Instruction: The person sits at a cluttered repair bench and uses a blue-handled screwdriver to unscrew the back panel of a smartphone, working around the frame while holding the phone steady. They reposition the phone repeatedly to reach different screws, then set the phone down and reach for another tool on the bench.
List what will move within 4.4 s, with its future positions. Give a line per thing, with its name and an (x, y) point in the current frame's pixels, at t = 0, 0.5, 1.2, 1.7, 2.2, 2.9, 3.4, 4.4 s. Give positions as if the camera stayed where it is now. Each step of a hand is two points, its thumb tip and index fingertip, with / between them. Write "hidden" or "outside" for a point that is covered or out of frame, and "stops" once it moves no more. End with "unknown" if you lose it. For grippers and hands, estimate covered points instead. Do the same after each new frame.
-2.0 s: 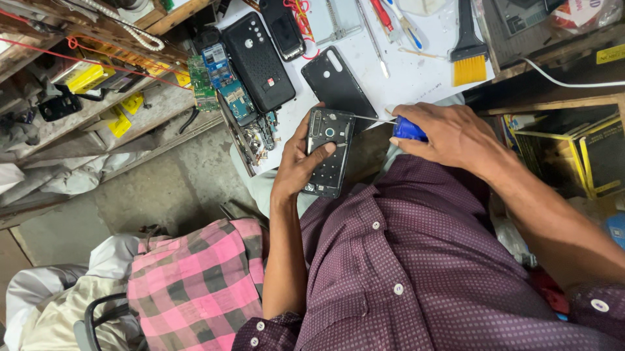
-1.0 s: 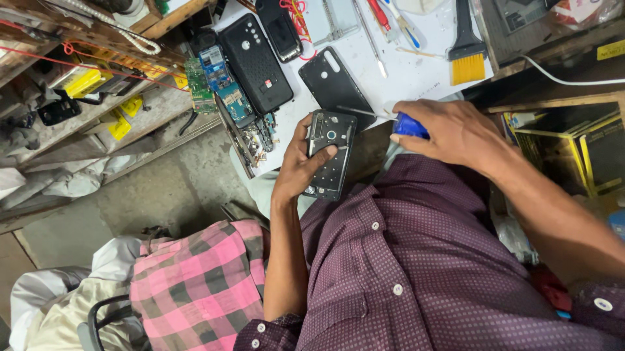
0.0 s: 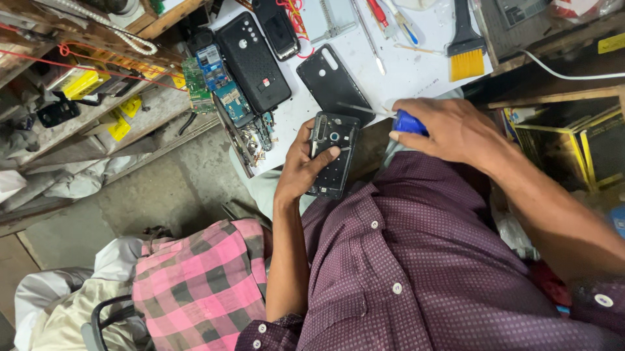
black smartphone with back cover removed: (332, 155) (331, 155) (333, 155) (334, 156) (332, 155) (332, 156) (328, 156) (319, 150)
blue-handled screwdriver: (405, 121) (397, 129) (389, 127) (390, 128) (398, 130) (401, 132) (401, 122) (400, 141)
left hand: (339, 151)/(329, 120) (340, 151)/(330, 119) (341, 151)/(331, 119) (342, 150)/(332, 118) (339, 149)/(330, 117) (340, 152)/(331, 120) (335, 151)/(324, 119) (323, 141)/(313, 111)
right hand: (395, 137)/(398, 106) (389, 145)/(391, 112) (380, 144)/(383, 113) (380, 144)/(382, 113) (389, 147)/(392, 116) (393, 148)/(394, 119) (389, 141)/(392, 114) (394, 158)/(392, 131)

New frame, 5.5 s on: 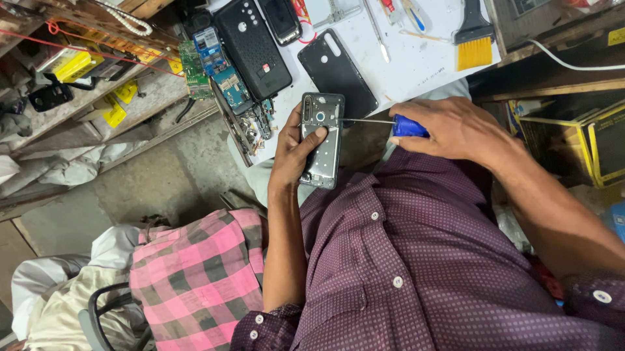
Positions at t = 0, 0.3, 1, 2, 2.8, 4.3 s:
black smartphone with back cover removed: (320, 140) (320, 141) (321, 141) (318, 142) (326, 142) (276, 84)
blue-handled screwdriver: (404, 125) (404, 128) (403, 117) (394, 115) (402, 95) (385, 117)
left hand: (326, 130)/(315, 99) (326, 130)/(316, 98) (326, 131)/(317, 99) (324, 131)/(315, 99) (333, 137)/(322, 99) (303, 88)/(287, 73)
right hand: (400, 145)/(396, 110) (399, 146)/(395, 113) (396, 137)/(393, 101) (386, 134)/(386, 100) (387, 116)/(392, 90) (374, 101)/(369, 88)

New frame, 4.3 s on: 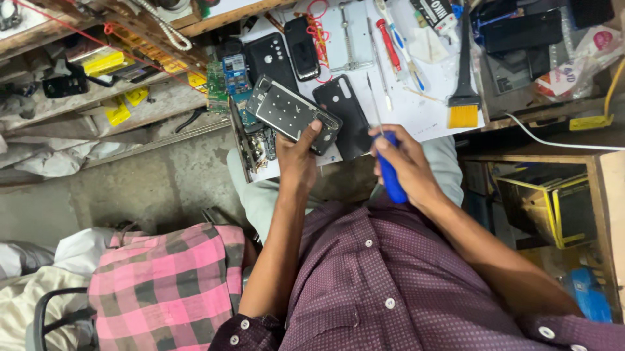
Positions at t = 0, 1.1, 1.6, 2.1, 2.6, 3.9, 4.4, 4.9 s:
black smartphone with back cover removed: (294, 115) (289, 122) (289, 123) (291, 123) (292, 124) (305, 124) (309, 127) (313, 129)
blue-handled screwdriver: (385, 161) (374, 173) (381, 169) (376, 173) (375, 173) (375, 171) (375, 167) (374, 159)
left hand: (317, 123)/(305, 108) (318, 132)/(302, 118) (318, 134)/(302, 122) (321, 136)/(305, 121) (322, 136)/(307, 122) (330, 148)/(321, 130) (334, 151)/(324, 130) (336, 154)/(328, 133)
right hand: (378, 145)/(374, 134) (363, 183)/(368, 162) (370, 178)/(374, 160) (365, 182)/(370, 162) (365, 183)/(369, 163) (365, 183)/(369, 165) (365, 178)/(367, 159) (364, 171)/(366, 151)

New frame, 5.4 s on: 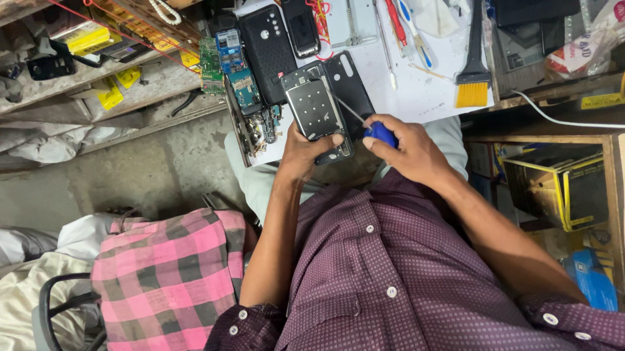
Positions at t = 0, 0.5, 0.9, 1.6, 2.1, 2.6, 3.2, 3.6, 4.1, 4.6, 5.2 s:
black smartphone with back cover removed: (316, 111) (320, 113) (319, 114) (323, 115) (329, 119) (331, 120) (331, 124) (331, 135) (337, 142) (338, 147) (340, 148)
blue-handled screwdriver: (377, 133) (380, 138) (382, 132) (382, 127) (383, 115) (386, 117) (412, 101) (409, 120) (405, 126) (409, 130) (404, 131)
left hand: (340, 139)/(333, 118) (341, 141)/(334, 119) (343, 143)/(335, 118) (345, 144)/(338, 120) (352, 148)/(348, 122) (354, 149)/(347, 123) (352, 154)/(343, 131) (335, 148)/(329, 116) (332, 143)/(331, 114) (333, 145)/(334, 117) (337, 148)/(338, 121)
right hand: (367, 144)/(370, 127) (370, 150)/(373, 132) (371, 144)/(373, 124) (373, 140)/(374, 122) (373, 127)/(372, 113) (375, 128)/(375, 115) (397, 116)/(402, 96) (396, 135)/(401, 106) (395, 142)/(397, 112) (398, 147)/(400, 117) (393, 147)/(395, 119)

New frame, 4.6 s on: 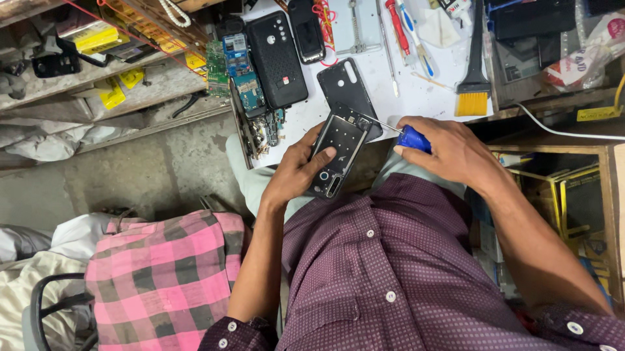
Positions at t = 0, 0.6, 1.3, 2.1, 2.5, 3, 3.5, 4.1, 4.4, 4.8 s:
black smartphone with back cover removed: (339, 153) (341, 154) (343, 154) (341, 155) (336, 152) (338, 154) (339, 152) (343, 147) (345, 141) (348, 132)
blue-handled screwdriver: (410, 137) (405, 138) (405, 136) (406, 138) (413, 142) (407, 142) (404, 141) (399, 139) (395, 137) (400, 131)
left hand: (334, 151)/(336, 123) (339, 154)/(339, 127) (341, 153)/(341, 127) (337, 153)/(338, 127) (330, 151)/(331, 124) (333, 153)/(334, 126) (335, 152)/(335, 124) (338, 148)/(337, 121) (340, 144)/(336, 116) (342, 138)/(334, 105)
right hand: (399, 154)/(401, 124) (393, 153)/(396, 126) (393, 152)/(395, 125) (395, 153)/(397, 127) (403, 159)/(404, 133) (396, 158)/(397, 133) (393, 155)/(395, 132) (387, 153)/(391, 133) (383, 150)/(388, 129) (388, 148)/(391, 120)

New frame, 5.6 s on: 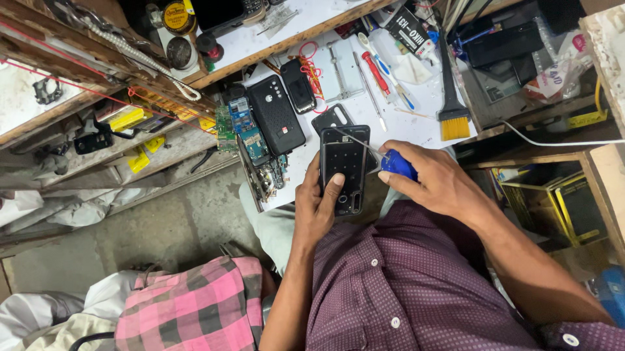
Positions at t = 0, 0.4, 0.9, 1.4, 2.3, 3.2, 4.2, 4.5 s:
black smartphone with back cover removed: (344, 170) (340, 170) (341, 170) (343, 171) (339, 169) (315, 161) (326, 134) (355, 125)
blue-handled screwdriver: (394, 163) (401, 162) (402, 161) (404, 160) (426, 139) (435, 124) (412, 78) (412, 78)
left hand: (340, 176)/(328, 148) (336, 176)/(328, 152) (336, 176)/(328, 153) (337, 176)/(330, 153) (335, 173)/(332, 158) (315, 166)/(307, 154) (330, 148)/(325, 137) (338, 139)/(329, 117)
right hand: (384, 176)/(387, 147) (391, 179)/(393, 150) (393, 178)/(394, 149) (393, 177)/(394, 150) (411, 152)/(415, 129) (428, 140)/(445, 103) (385, 116)/(385, 81) (383, 113)/(386, 104)

